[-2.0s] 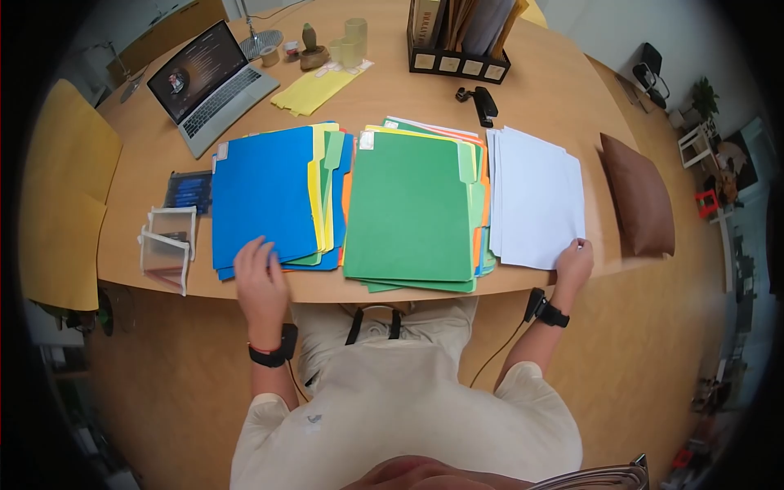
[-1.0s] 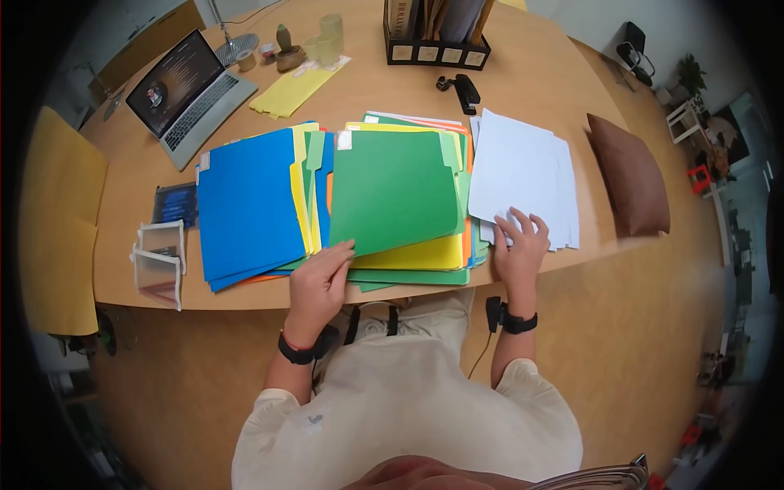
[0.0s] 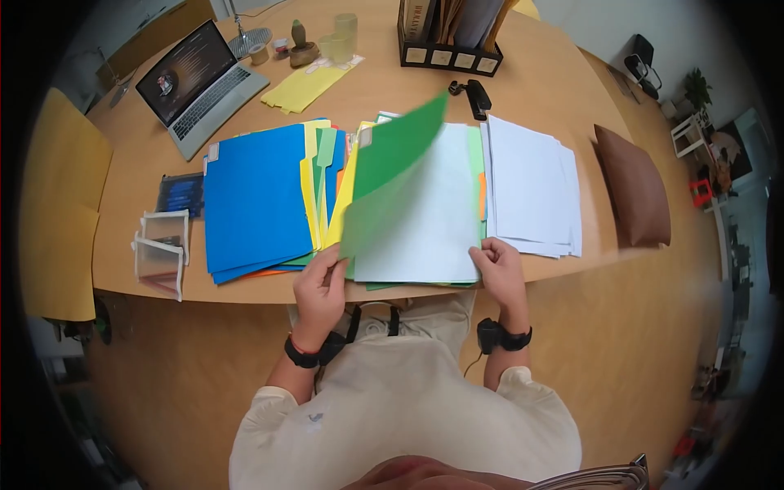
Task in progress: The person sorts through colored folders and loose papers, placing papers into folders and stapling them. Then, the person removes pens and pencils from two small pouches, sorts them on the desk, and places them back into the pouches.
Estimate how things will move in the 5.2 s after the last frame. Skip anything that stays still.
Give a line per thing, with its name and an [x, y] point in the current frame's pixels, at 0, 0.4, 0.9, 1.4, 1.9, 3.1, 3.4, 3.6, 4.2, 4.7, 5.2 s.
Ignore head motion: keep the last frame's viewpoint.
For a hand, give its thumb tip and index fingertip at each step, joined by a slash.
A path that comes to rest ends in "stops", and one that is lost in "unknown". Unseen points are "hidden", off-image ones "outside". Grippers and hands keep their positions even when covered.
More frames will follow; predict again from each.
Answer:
green folder: [392, 190] [315, 204] [255, 195] [315, 203] stops
yellow folder: [344, 196] [344, 196] [344, 196] [397, 203] [408, 209] [257, 194] [253, 203] [269, 265] stops
white paper sheet: [423, 220] [483, 184] [531, 189] [528, 190] [528, 190] hidden hidden hidden hidden hidden hidden
left hand: [342, 263]/[341, 255] [241, 250]/[239, 241] [230, 276]/[229, 259] [378, 271]/[362, 237] [379, 281]/[366, 256] [214, 268]/[214, 254] [225, 276]/[224, 263] [300, 252]/[297, 237] [405, 256]/[384, 228] [401, 271]/[385, 243] [374, 255]/[373, 243]
right hand: [472, 249]/[472, 254] [533, 234]/[531, 238] [572, 234]/[575, 237] [462, 241]/[466, 251] [480, 233]/[475, 241] [568, 234]/[567, 243] [571, 236]/[579, 241] [548, 230]/[553, 231] [487, 250]/[488, 257] [486, 246]/[487, 256] [477, 244]/[478, 257]

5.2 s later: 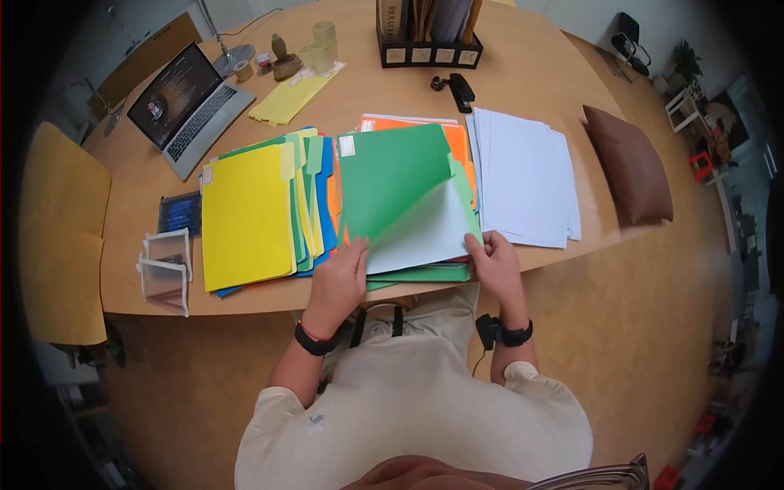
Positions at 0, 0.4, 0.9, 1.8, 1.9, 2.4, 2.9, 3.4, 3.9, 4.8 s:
green folder: [394, 190] [341, 206] [258, 202] [252, 207] stops
orange folder: [453, 141] [453, 141] [453, 141] [410, 185] [410, 181] [392, 169] [329, 190] [268, 205] [299, 223] [299, 223]
white paper sheet: [426, 233] [424, 198] [524, 178] [523, 179] [523, 179] [523, 179] [523, 179] hidden hidden hidden
white paper sheet: hidden hidden hidden hidden [427, 242] [420, 211] [426, 193] [519, 175] stops
left hand: [365, 255]/[363, 244] [304, 259]/[303, 249] [232, 278]/[232, 265] [384, 249]/[374, 231] [379, 243]/[374, 231] [352, 255]/[350, 245] [327, 249]/[327, 238] [227, 273]/[228, 245] [319, 256]/[306, 229] [365, 273]/[366, 267]
right hand: [468, 237]/[472, 250] [488, 232]/[492, 247] [561, 224]/[565, 233] [472, 237]/[472, 244] [474, 234]/[471, 245] [460, 248]/[478, 249] [488, 238]/[490, 246] [556, 229]/[559, 233] [493, 228]/[500, 233] [483, 226]/[474, 244]

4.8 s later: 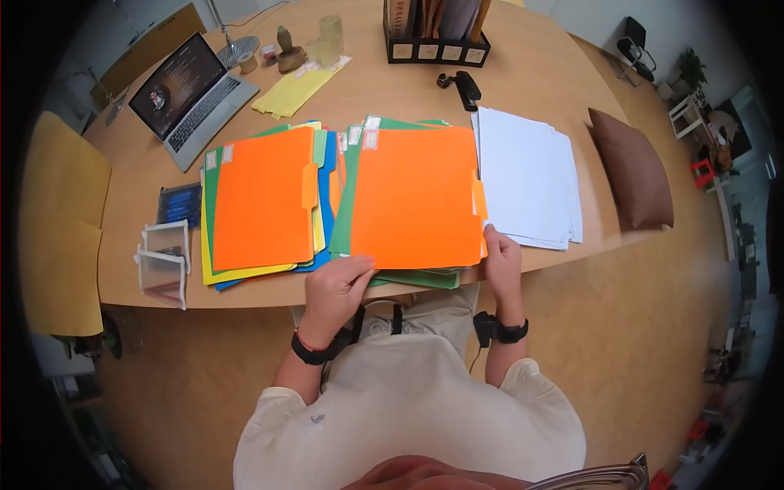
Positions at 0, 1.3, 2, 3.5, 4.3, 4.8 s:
orange folder: [416, 198] [248, 203] [205, 205] stops
green folder: [345, 202] [345, 202] [410, 190] [375, 188] [271, 211] [270, 209]
white paper sheet: hidden hidden hidden [422, 227] [529, 179] [526, 181]
left hand: [368, 269]/[369, 264] [224, 278]/[224, 269] [383, 258]/[370, 233] [336, 258]/[334, 253] [224, 269]/[219, 254] [215, 277]/[204, 253]
right hand: [487, 225]/[478, 243] [565, 223]/[565, 235] [477, 250]/[474, 255] [471, 240]/[461, 254] [566, 240]/[557, 250] [483, 248]/[486, 250]

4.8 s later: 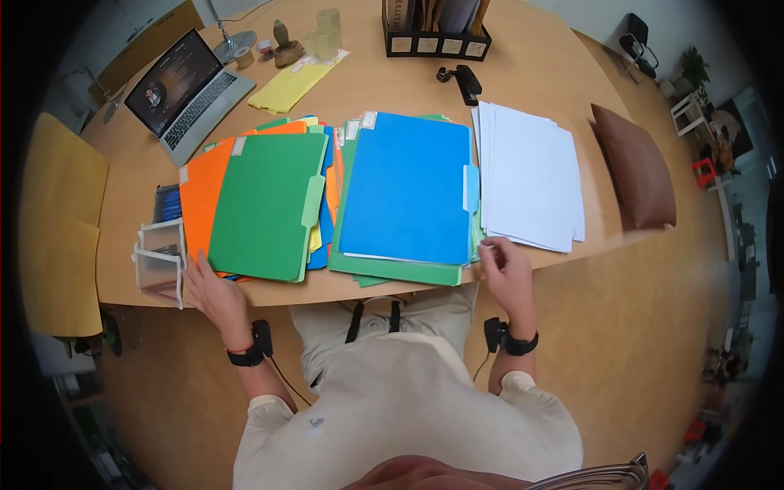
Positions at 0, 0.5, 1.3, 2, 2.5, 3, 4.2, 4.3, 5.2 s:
blue folder: [408, 189] [404, 189] [403, 191] [404, 198] [304, 203] [245, 192] stops
green folder: hidden hidden hidden [393, 199] [393, 199] [393, 199] [381, 178] [383, 177] [402, 203]
white paper sheet: hidden hidden [405, 113] [425, 250] [513, 173] [527, 176] stops
left hand: [211, 276]/[199, 252] [374, 262]/[356, 232] [350, 257]/[353, 251] [355, 261]/[356, 255] [251, 255]/[248, 256] [218, 273]/[220, 257] [356, 253]/[341, 236] [356, 251]/[341, 234] [357, 273]/[357, 269]
right hand: [483, 246]/[487, 248] [458, 253]/[468, 261] [482, 236]/[475, 251] [469, 243]/[463, 257] [550, 232]/[548, 233] [566, 227]/[572, 227] [468, 231]/[471, 235] [467, 232]/[471, 234] [487, 227]/[479, 233]

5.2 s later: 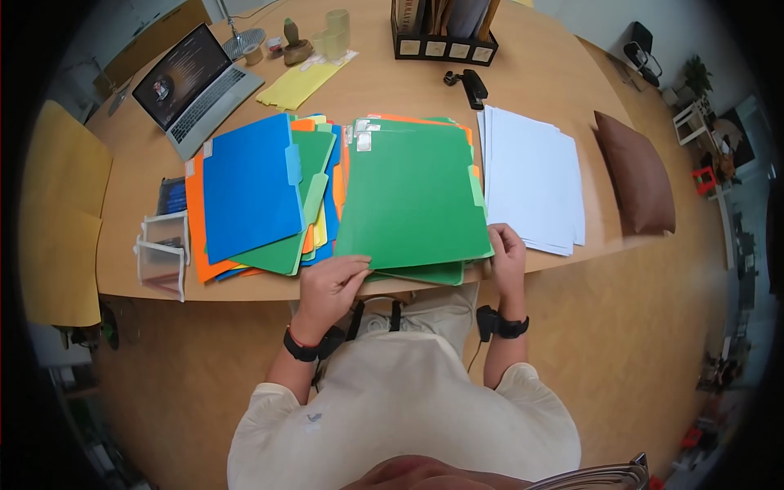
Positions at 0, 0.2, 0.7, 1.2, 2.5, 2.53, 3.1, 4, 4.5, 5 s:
green folder: [413, 200] [406, 199] [373, 175] [280, 192] [313, 188] stops
green folder: [429, 273] [429, 273] [429, 273] [429, 273] [404, 206] [405, 206] [412, 199] [321, 201] [251, 188] [250, 193]
white paper sheet: hidden [434, 257] [426, 205] [518, 183] [534, 181] [534, 181] [534, 181] [534, 181] hidden hidden
white paper sheet: hidden hidden hidden hidden hidden hidden [473, 192] [458, 183] [522, 183] [537, 184]
left hand: [363, 269]/[364, 266] [355, 267]/[358, 267] [324, 258]/[325, 256] [225, 258]/[224, 248] [372, 277]/[361, 238] [371, 274]/[361, 240] [362, 256]/[364, 252] [272, 249]/[262, 244] [235, 253]/[239, 243] [282, 247]/[283, 235]
right hand: [491, 228]/[483, 234] [476, 241]/[473, 235] [483, 235]/[492, 212] [560, 237]/[564, 228] [492, 240]/[503, 217] [492, 240]/[503, 217] [487, 238]/[462, 256] [505, 230]/[498, 239] [560, 227]/[563, 233] [556, 222]/[557, 226]

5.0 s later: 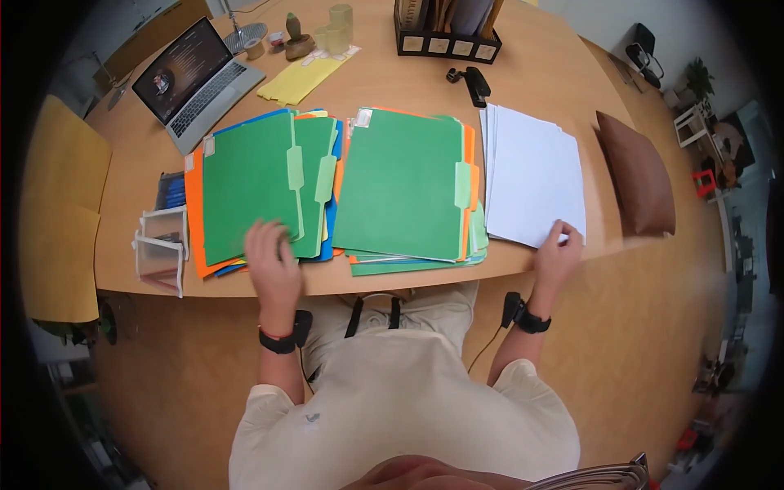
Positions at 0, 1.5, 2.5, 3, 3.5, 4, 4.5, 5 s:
green folder: [401, 185] [409, 182] [321, 185] [247, 183] stops
orange folder: [470, 165] [470, 165] [470, 165] [470, 165] [470, 165] [386, 170] [366, 179] [292, 183]
white paper sheet: hidden hidden [482, 169] [528, 178] stops
white paper sheet: hidden hidden hidden hidden hidden hidden [427, 247] [426, 176]
left hand: [282, 243]/[283, 230] [372, 251]/[371, 245] [246, 242]/[241, 237] [217, 261]/[217, 251] [370, 243]/[359, 215] [364, 239]/[363, 236] [360, 253]/[359, 252] [302, 244]/[298, 237]
right hand: [558, 221]/[558, 225] [485, 221]/[461, 239] [529, 229]/[522, 234] [565, 235]/[567, 238] [573, 229]/[578, 233] [483, 220]/[468, 235] [484, 209]/[455, 233] [481, 224]/[475, 232]

